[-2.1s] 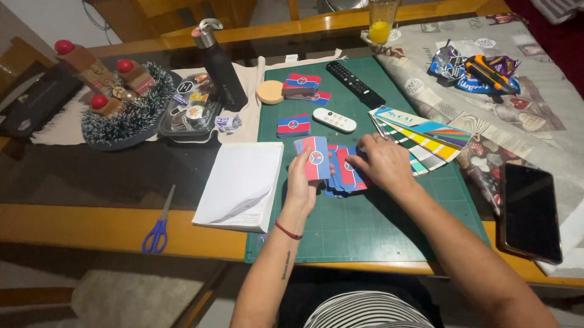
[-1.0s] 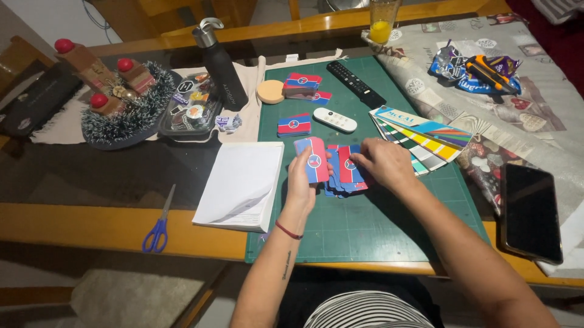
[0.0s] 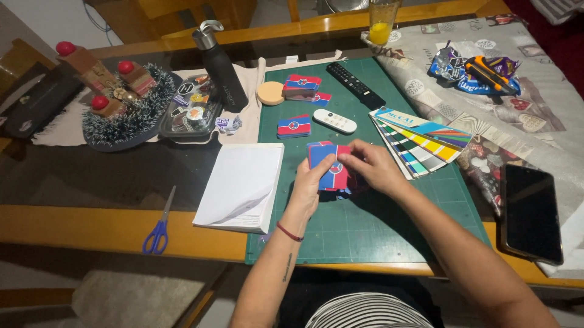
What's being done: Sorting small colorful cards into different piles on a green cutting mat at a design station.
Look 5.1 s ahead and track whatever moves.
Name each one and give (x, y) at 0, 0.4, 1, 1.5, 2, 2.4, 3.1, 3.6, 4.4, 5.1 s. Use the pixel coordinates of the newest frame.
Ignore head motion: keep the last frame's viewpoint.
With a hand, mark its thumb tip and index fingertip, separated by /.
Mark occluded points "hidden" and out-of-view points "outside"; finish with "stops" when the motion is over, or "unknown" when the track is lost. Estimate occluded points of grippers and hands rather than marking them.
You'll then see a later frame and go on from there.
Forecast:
loose pile of red and blue cards: (344, 190) (344, 190) (344, 190) (344, 190) (344, 190) (344, 190) (344, 190) (344, 190) (341, 175) (343, 183)
red and blue card: (336, 168) (350, 164) hidden hidden hidden hidden hidden hidden hidden hidden
red and blue card: hidden hidden hidden (334, 169) (354, 148) (351, 166) hidden hidden hidden hidden
left hand: (336, 157)/(331, 156) (321, 149)/(321, 151) (335, 156)/(329, 157) (337, 153)/(334, 158) (332, 153)/(330, 153) (324, 154)/(321, 151) (335, 158)/(328, 156) (313, 148)/(324, 154) (309, 149)/(317, 149) (323, 155)/(322, 154)
right hand: (340, 159)/(344, 161) (351, 154)/(348, 143) (331, 169)/(338, 143) (336, 170)/(340, 139) (352, 147)/(357, 131) (348, 162)/(350, 143) (353, 146)/(348, 144) (346, 155)/(352, 151) (334, 198)/(328, 151) (336, 149)/(333, 138)

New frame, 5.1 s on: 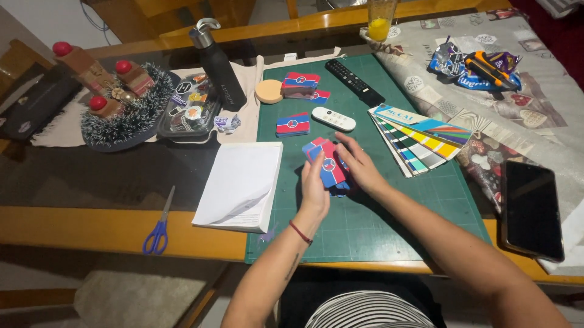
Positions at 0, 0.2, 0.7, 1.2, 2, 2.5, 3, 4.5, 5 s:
red and blue card: hidden hidden hidden hidden (333, 167) (353, 147) (348, 168) hidden hidden
left hand: (323, 153)/(322, 152) (330, 153)/(330, 151) (331, 147)/(318, 152) (332, 147)/(320, 151) (331, 154)/(328, 152) (325, 149)/(317, 147) (326, 153)/(321, 147) (334, 154)/(335, 153) (337, 154)/(333, 156)
right hand: (335, 146)/(332, 136) (337, 143)/(330, 135) (348, 133)/(339, 129) (347, 140)/(344, 126) (333, 159)/(339, 153) (346, 144)/(348, 131) (342, 147)/(345, 139) (330, 189)/(326, 137) (332, 167)/(340, 128)

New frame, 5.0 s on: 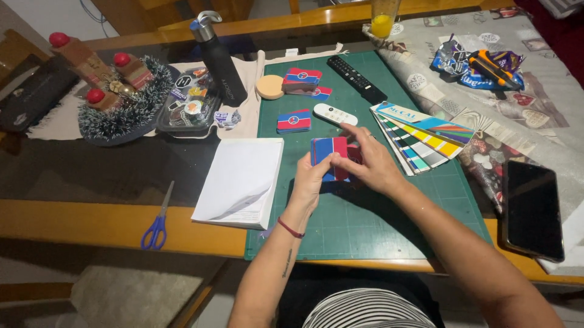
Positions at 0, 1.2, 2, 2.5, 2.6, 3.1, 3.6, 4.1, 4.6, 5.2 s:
deck of red and blue cards: (324, 159) (318, 155) (314, 157) (316, 159) (319, 160) (313, 159) (325, 161) (321, 158) (318, 158) (303, 155)
red and blue card: (335, 159) (348, 161) hidden hidden hidden hidden hidden hidden hidden hidden
red and blue card: hidden hidden hidden hidden hidden hidden hidden (339, 149) (342, 147) (319, 140)
left hand: (338, 152)/(334, 153) (329, 148)/(322, 144) (328, 148)/(322, 149) (328, 148)/(326, 151) (331, 150)/(329, 152) (312, 145)/(323, 144) (339, 149)/(331, 154) (330, 150)/(329, 147) (334, 151)/(328, 145) (315, 143)/(305, 135)
right hand: (333, 165)/(341, 125) (345, 160)/(353, 136) (351, 142)/(346, 134) (348, 137)/(344, 128) (347, 139)/(343, 129) (347, 141)/(346, 125) (328, 171)/(333, 137) (337, 156)/(344, 140) (342, 144)/(343, 148) (348, 155)/(347, 132)

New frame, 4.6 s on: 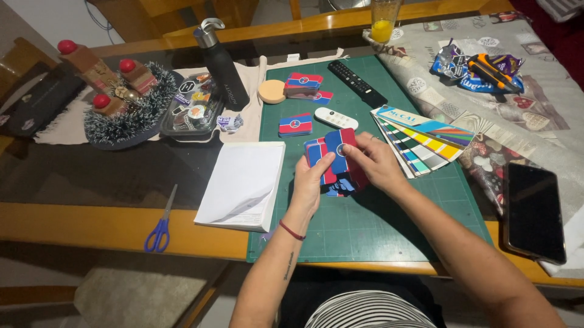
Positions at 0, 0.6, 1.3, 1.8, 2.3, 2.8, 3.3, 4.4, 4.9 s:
deck of red and blue cards: (319, 161) (305, 158) (321, 162) (311, 159) (319, 163) (328, 162) (324, 163) (323, 164) (313, 158)
red and blue card: (342, 150) (320, 144) (344, 156) (346, 164) hidden hidden hidden hidden hidden
red and blue card: hidden hidden hidden hidden hidden (334, 160) (343, 147) hidden hidden
left hand: (334, 154)/(329, 148) (316, 146)/(306, 139) (336, 158)/(328, 152) (322, 150)/(317, 149) (330, 152)/(326, 151) (335, 152)/(336, 153) (336, 155)/(333, 152) (338, 157)/(332, 153) (319, 149)/(317, 150)
right hand: (343, 147)/(344, 151) (348, 158)/(347, 135) (341, 154)/(348, 155) (346, 162)/(351, 146) (333, 163)/(339, 140) (337, 172)/(340, 135) (340, 160)/(347, 135) (336, 160)/(346, 155) (348, 156)/(347, 146)

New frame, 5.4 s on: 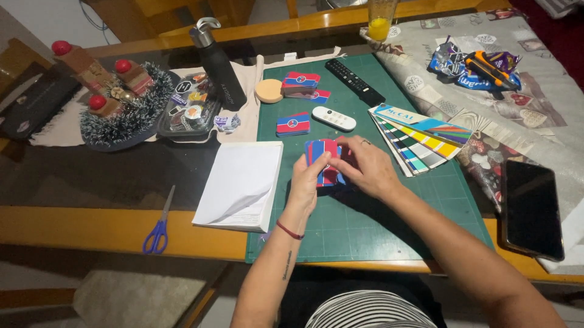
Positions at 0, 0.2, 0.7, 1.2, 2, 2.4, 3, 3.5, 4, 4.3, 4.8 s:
red and blue card: hidden (330, 163) (337, 154) (345, 162) hidden hidden hidden hidden hidden hidden hidden
red and blue card: hidden hidden hidden hidden (348, 146) (348, 163) hidden hidden hidden hidden hidden
red and blue card: hidden hidden hidden hidden hidden hidden hidden hidden (335, 163) (339, 159) (350, 147)
left hand: (331, 151)/(328, 149) (334, 155)/(329, 152) (328, 151)/(324, 149) (309, 149)/(318, 149) (331, 155)/(329, 150) (321, 154)/(318, 150) (330, 152)/(323, 152) (316, 150)/(322, 147) (336, 152)/(336, 152) (334, 155)/(333, 154) (320, 151)/(319, 148)
right hand: (330, 161)/(336, 144) (334, 155)/(339, 144) (342, 148)/(340, 139) (352, 155)/(356, 143) (342, 144)/(352, 146) (345, 163)/(357, 149) (347, 144)/(343, 141) (343, 149)/(347, 136) (331, 174)/(335, 136) (332, 172)/(335, 142) (350, 138)/(354, 157)

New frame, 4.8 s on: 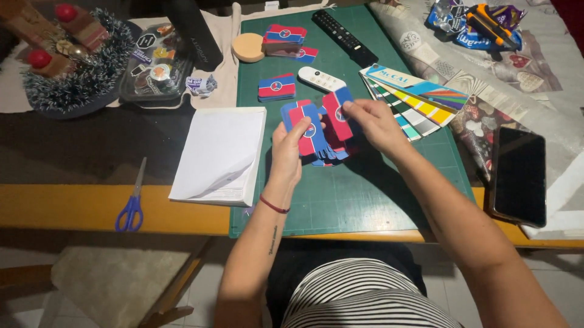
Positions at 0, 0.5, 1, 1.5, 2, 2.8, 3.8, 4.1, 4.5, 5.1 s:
red and blue card: (341, 113) (340, 128) hidden hidden hidden hidden hidden hidden hidden hidden
left hand: (309, 118)/(308, 115) (320, 121)/(313, 118) (314, 117)/(309, 116) (304, 119)/(312, 116) (321, 120)/(319, 120) (310, 117)/(307, 117) (303, 116)/(309, 116) (320, 122)/(317, 119) stops
right hand: (342, 102)/(346, 124) (335, 112)/(337, 108) (341, 106)/(340, 106) (337, 112)/(347, 106) (321, 131)/(333, 124) (335, 120)/(348, 112) (342, 123)/(345, 97) (330, 119)/(330, 105) (335, 109)/(331, 112) (337, 108)/(341, 102)

